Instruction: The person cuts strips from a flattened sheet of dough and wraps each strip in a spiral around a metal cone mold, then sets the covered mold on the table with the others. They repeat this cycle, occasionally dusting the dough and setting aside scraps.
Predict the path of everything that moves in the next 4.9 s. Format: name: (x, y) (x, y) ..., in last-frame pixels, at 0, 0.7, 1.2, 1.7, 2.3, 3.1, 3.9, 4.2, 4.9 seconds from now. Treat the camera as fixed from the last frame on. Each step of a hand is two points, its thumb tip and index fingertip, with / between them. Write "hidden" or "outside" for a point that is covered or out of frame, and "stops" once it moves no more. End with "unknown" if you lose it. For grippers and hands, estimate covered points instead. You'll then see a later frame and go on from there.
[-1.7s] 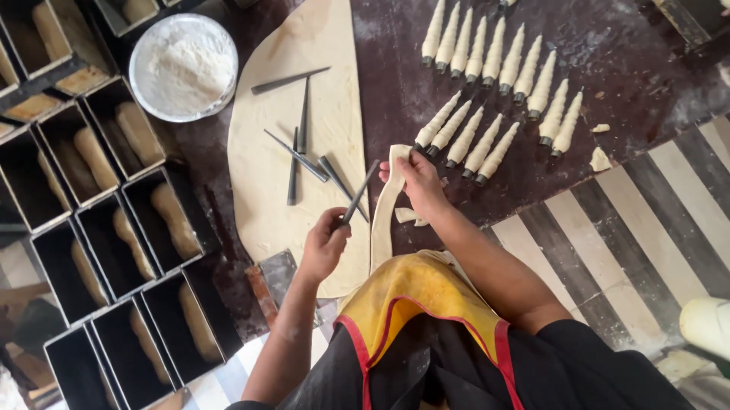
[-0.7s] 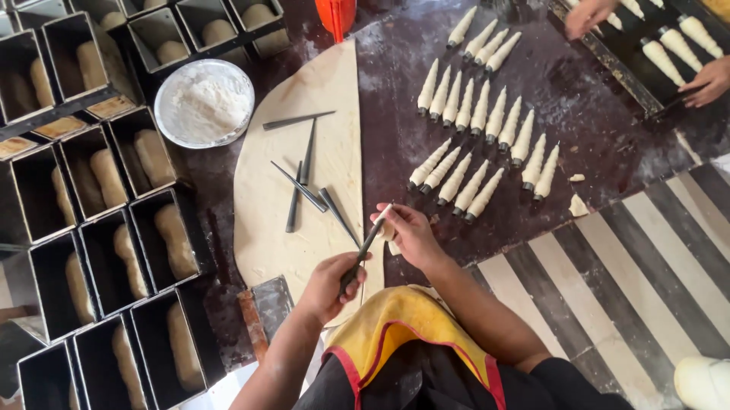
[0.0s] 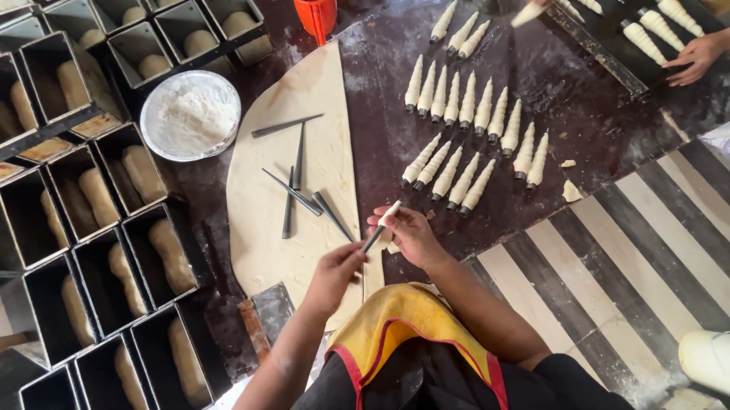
metal cone mold: (375, 236) (372, 234) (371, 232) (369, 231) (370, 232) (380, 230) (379, 231) (380, 226) (377, 218)
dough strip: (384, 233) (378, 234) (379, 233) (377, 230) (378, 229) (384, 229) (381, 230) (380, 226) (377, 218)
left hand: (357, 252)/(367, 248) (356, 256)/(355, 252) (339, 249)/(340, 246) (337, 248)/(342, 245) (337, 250)/(343, 248) (342, 247)/(346, 246) (348, 251)/(349, 252) (351, 253)/(351, 250) (353, 250)/(354, 249)
right hand: (390, 217)/(378, 211) (384, 224)/(373, 219) (381, 228)/(372, 221) (379, 230)/(371, 222) (374, 235)/(367, 227) (371, 241)/(364, 232) stops

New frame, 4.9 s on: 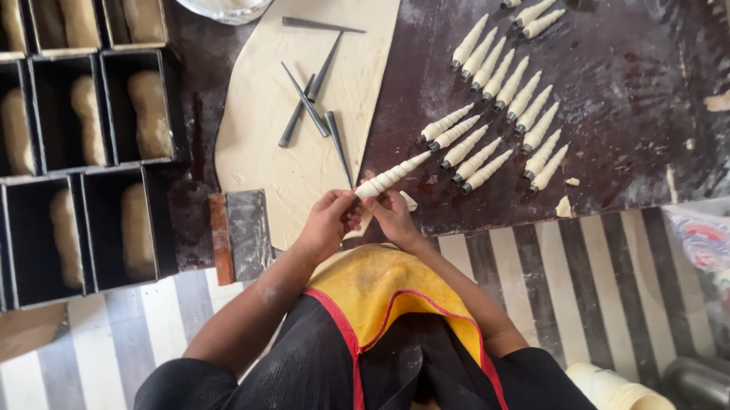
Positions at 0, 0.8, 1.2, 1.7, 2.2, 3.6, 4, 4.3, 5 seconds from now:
metal cone mold: (390, 178) (394, 180) (384, 181) (352, 147) (409, 170) (428, 118) stops
metal cone mold: (340, 148) (340, 148) (340, 148) (340, 148) (340, 148) (340, 148) (340, 148) (340, 148) (325, 145)
dough strip: (390, 178) (394, 180) (379, 181) (352, 147) (409, 170) (428, 118) stops
dough scrap: hidden hidden hidden hidden hidden (398, 215) (436, 200) (426, 220) (426, 209)
dough scraper with wooden handle: (240, 237) (240, 237) (240, 237) (240, 237) (240, 237) (240, 237) (240, 237) (240, 237) (213, 250)
left hand: (349, 197)/(349, 197) (344, 193)/(344, 191) (370, 206)/(364, 176) (341, 169)/(337, 156) (391, 193)/(389, 172) (276, 221)/(271, 211) (320, 241)/(318, 227) (250, 221)/(243, 208) (203, 266)/(196, 274)
right hand: (367, 199)/(363, 188) (362, 200)/(358, 191) (349, 210)/(347, 200) (350, 210)/(342, 208) (378, 198)/(374, 192) (430, 189)/(422, 182) (470, 179)/(445, 176) (428, 209)/(430, 203) (317, 167)/(323, 152)

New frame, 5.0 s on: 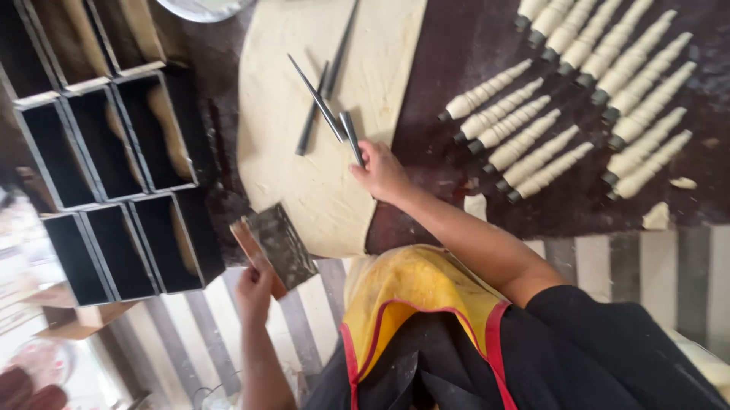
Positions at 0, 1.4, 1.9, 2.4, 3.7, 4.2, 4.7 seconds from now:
metal cone mold: (355, 145) (327, 160) stops
dough scraper with wooden handle: (274, 251) outside outside (404, 113) (332, 220) (322, 301) (261, 246)
left hand: (267, 266)/(266, 269) outside outside (394, 157)/(390, 109) (340, 261)/(329, 218) (315, 330)/(315, 296) (265, 266)/(256, 250)
right hand: (351, 168)/(358, 146) outside outside unknown

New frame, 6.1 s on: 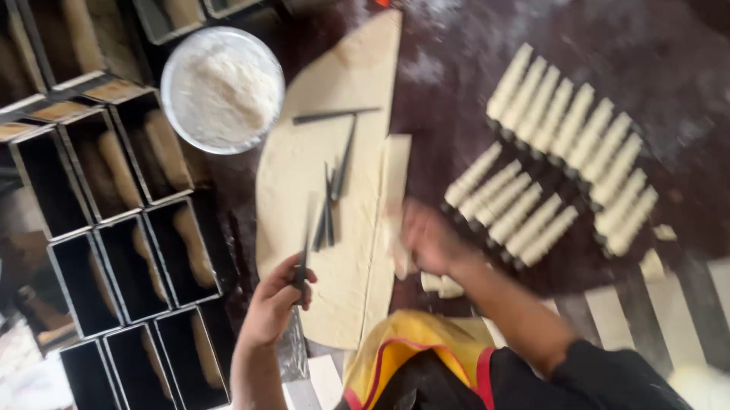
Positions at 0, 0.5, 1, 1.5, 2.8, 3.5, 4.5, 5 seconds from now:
metal cone mold: (305, 251) (403, 317) (392, 333) (401, 331) (399, 337) (413, 319) (420, 307) (421, 303)
dough strip: (395, 211) (409, 265) (409, 268) (421, 280) (425, 281) (435, 277) (450, 275) (442, 273)
left hand: (300, 289)/(309, 256) (378, 347)/(382, 332) (371, 368)/(373, 352) (371, 371)/(384, 355) (384, 370)/(399, 368) (383, 352)/(394, 343) (372, 316)/(382, 313) (372, 311)/(382, 307)
right hand: (417, 200)/(402, 193) (424, 310)/(419, 301) (430, 330)/(425, 322) (439, 333)/(434, 310) (432, 326)/(418, 311) (431, 326)/(421, 314) (424, 327)/(420, 315) (418, 325)/(416, 311)

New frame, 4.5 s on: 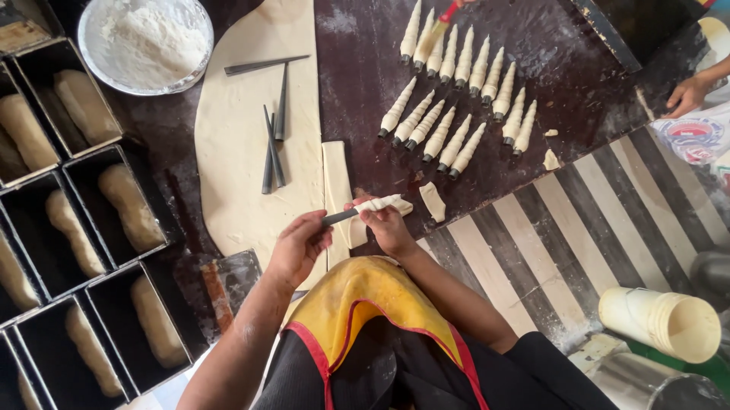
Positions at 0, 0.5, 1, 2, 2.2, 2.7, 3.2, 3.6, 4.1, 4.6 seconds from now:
metal cone mold: (356, 212) (358, 209) (358, 210) (364, 204) (365, 205) (369, 201) (371, 200) (376, 194) stops
right hand: (362, 212)/(356, 204) (357, 214)/(352, 205) (348, 215)/(340, 203) (340, 218)/(337, 202) (338, 217)/(334, 202) (341, 219)/(336, 203) stops

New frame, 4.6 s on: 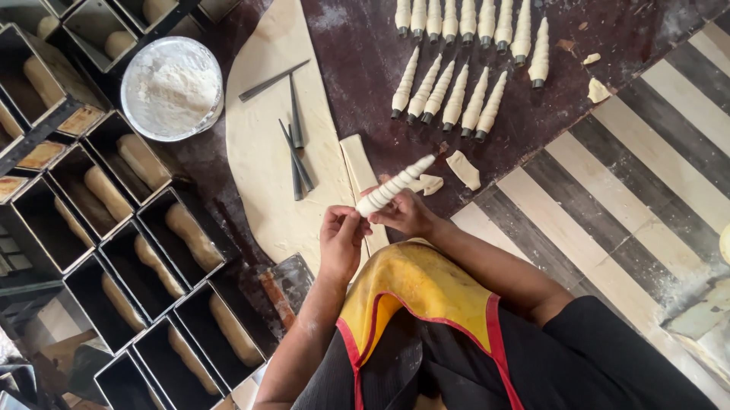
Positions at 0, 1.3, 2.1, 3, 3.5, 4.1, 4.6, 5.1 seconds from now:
metal cone mold: (394, 187) (386, 159) (372, 84) stops
metal cone mold: (297, 156) (297, 156) (297, 156) (299, 174) (324, 222) (327, 234) (327, 227) (335, 236)
dough strip: (394, 187) (386, 161) (372, 84) stops
dough strip: hidden hidden (360, 228) (357, 194) (358, 198) (353, 209) stops
left hand: (353, 214)/(353, 211) (392, 183)/(375, 168) (344, 132)/(327, 119) (305, 196)/(301, 189) (327, 237)/(328, 221) (327, 249)/(331, 238) (328, 246)/(330, 235) (328, 246)/(341, 239)
right hand: (371, 217)/(364, 195) (388, 195)/(381, 190) (377, 220)/(367, 210) (372, 174)/(358, 178) (369, 187)/(362, 181) (358, 197)/(353, 196) stops

